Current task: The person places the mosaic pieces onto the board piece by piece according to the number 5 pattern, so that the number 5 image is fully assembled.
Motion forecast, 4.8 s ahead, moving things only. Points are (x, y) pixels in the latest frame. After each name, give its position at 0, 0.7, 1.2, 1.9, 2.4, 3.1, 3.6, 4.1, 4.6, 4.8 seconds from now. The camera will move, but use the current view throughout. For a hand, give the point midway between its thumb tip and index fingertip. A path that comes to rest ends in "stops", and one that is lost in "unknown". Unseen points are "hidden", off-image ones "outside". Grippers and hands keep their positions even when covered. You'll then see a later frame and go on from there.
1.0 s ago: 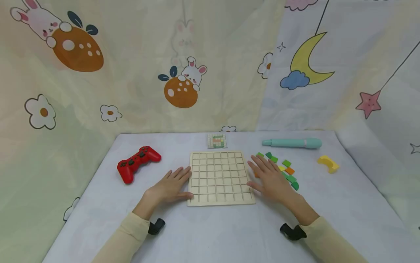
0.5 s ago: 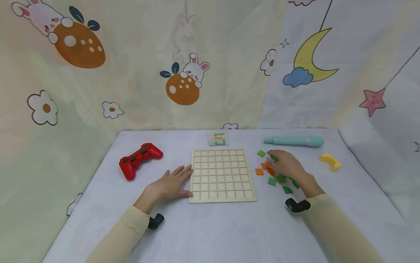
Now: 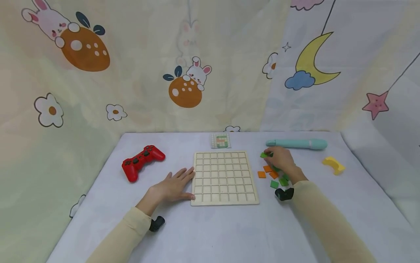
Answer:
light green square tile: (264, 155) (238, 159) stops
light green square tile: (278, 160) (278, 160) (278, 160) (278, 160) (277, 159) (271, 157) (240, 157) (229, 159) stops
right hand: (267, 157) (240, 159) (237, 160) (274, 152) (279, 157) (272, 155) (240, 155) (228, 158) stops

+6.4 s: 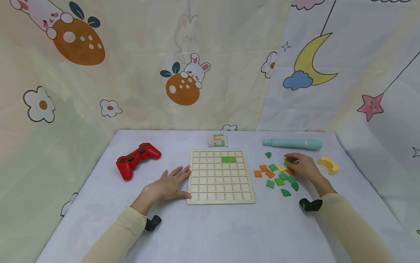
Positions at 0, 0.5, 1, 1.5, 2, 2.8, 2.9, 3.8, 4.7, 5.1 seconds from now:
light green square tile: (287, 161) (282, 159) (259, 153) (231, 155) (219, 158) stops
right hand: (288, 161) (283, 158) (259, 152) (231, 154) (217, 156) (216, 158) (216, 158) (234, 159) (276, 170) (280, 168)

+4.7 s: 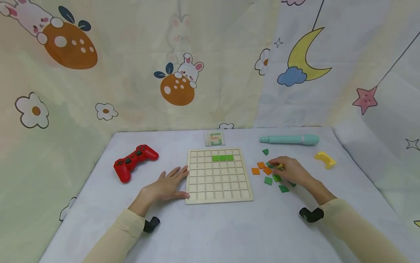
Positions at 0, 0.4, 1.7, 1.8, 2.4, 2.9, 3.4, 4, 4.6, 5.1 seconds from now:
yellow square tile: (280, 166) (279, 164) (253, 162) (247, 163) (233, 169) stops
right hand: (273, 167) (277, 165) (251, 163) (247, 163) (231, 172) (229, 170) (230, 170) (229, 170) (232, 171) (252, 162)

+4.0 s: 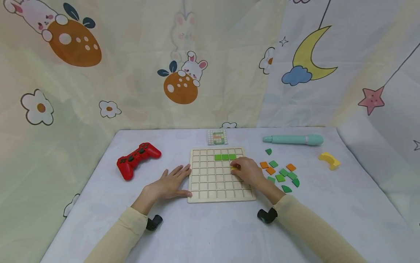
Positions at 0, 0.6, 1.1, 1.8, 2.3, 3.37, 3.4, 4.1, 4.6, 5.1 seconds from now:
orange square tile: (264, 164) (264, 164) (264, 164) (264, 164) (264, 164) (234, 165) (232, 166) (227, 168) stops
right hand: (232, 169) (235, 170) (255, 162) (266, 165) (264, 166) (233, 167) (232, 167) (226, 171) stops

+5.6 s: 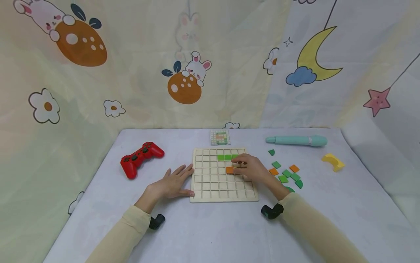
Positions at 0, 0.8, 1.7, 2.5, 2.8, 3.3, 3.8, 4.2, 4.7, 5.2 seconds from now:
orange square tile: (262, 171) (261, 171) (253, 166) (224, 169) stops
right hand: (234, 167) (263, 171) (254, 166) (224, 170) (221, 170) (221, 172) (224, 169) (251, 167) (273, 169) (274, 172)

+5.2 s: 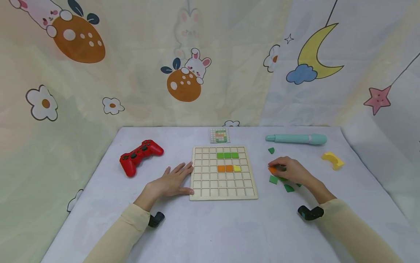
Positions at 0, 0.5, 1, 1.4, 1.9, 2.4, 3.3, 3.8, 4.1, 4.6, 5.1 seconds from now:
orange square tile: (272, 169) (269, 168) (251, 164) (230, 166) (216, 168) stops
right hand: (274, 170) (270, 168) (250, 164) (229, 166) (214, 168) (211, 169) (212, 169) (240, 164) (271, 162) (294, 165) (295, 166)

